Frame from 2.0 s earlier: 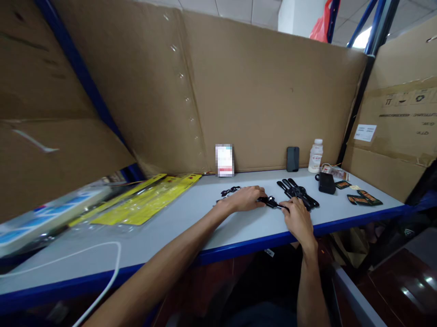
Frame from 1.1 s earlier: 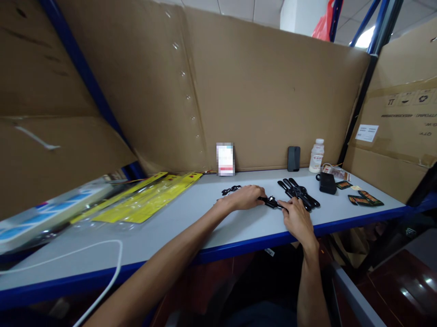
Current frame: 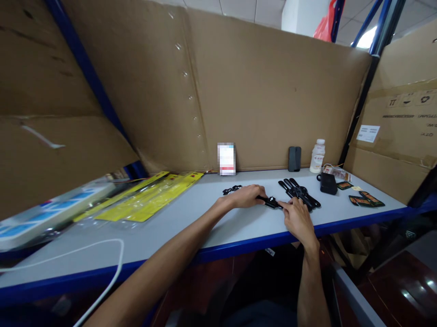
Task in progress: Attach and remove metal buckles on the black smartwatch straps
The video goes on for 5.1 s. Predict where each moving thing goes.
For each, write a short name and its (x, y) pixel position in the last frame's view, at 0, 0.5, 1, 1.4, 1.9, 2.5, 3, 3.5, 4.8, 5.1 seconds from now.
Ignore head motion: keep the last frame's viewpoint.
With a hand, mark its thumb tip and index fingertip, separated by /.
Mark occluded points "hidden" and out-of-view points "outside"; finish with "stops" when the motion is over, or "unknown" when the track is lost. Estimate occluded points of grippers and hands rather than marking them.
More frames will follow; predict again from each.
black smartwatch: (271, 202) (271, 202) (271, 202) (273, 203) (273, 203) (275, 207) (277, 206) (306, 189) (296, 191) (293, 193)
black smartwatch: (292, 193) (292, 193) (292, 193) (292, 193) (292, 193) (292, 193) (292, 193) (292, 193) (281, 199) (279, 201)
left hand: (263, 202)/(267, 202) (263, 202)/(267, 202) (263, 202)/(267, 203) (271, 201)/(270, 199) (270, 198)/(272, 202) (273, 201)/(276, 204) (270, 190)/(276, 191) (268, 187)/(278, 185) (272, 199)/(277, 197) (274, 206)/(279, 199)
right hand: (286, 210)/(278, 202) (286, 210)/(277, 201) (286, 209)/(278, 201) (286, 207)/(280, 205) (286, 208)/(279, 205) (288, 213)/(284, 208) (282, 212)/(287, 214) (309, 199)/(311, 201) (307, 200)/(302, 193) (303, 202)/(299, 196)

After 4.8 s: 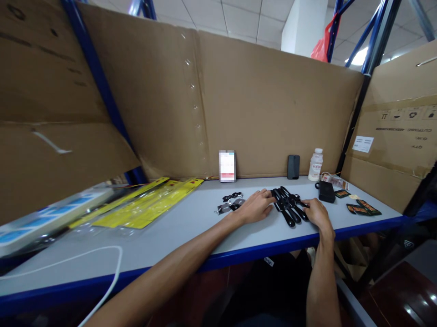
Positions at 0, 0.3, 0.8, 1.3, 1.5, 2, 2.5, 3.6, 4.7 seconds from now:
black smartwatch: (281, 206) (279, 209) (276, 208) (271, 207) stops
small square metal buckle piece: hidden hidden hidden (238, 202) (239, 202) (240, 202) (240, 203) (271, 204) (271, 205)
left hand: (271, 206)/(276, 205) (273, 214)/(278, 206) (238, 187)/(240, 191) (230, 200)/(235, 198) (230, 207)/(237, 203) (239, 209)/(242, 202) (234, 209)/(239, 202) (265, 200)/(272, 200) (265, 201)/(272, 201)
right hand: (305, 208)/(301, 201) (302, 210)/(298, 204) (290, 214)/(285, 209) (282, 221)/(273, 212) (279, 216)/(273, 208) (280, 216)/(273, 209) (283, 217)/(277, 210) stops

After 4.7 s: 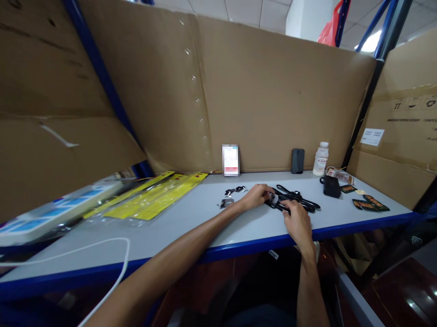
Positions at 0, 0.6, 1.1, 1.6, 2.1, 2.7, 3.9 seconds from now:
left hand: (268, 196)/(276, 195) (274, 198)/(277, 196) (276, 202)/(279, 197) (269, 197)/(276, 198) (270, 198)/(277, 198) (268, 205)/(278, 198) (240, 205)/(240, 204)

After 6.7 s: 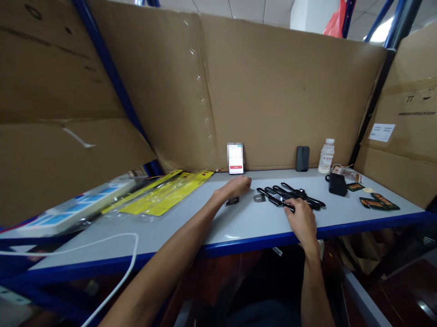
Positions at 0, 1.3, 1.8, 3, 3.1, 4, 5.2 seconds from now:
left hand: (245, 188)/(249, 189) (276, 196)/(280, 198) (275, 195)/(277, 199) stops

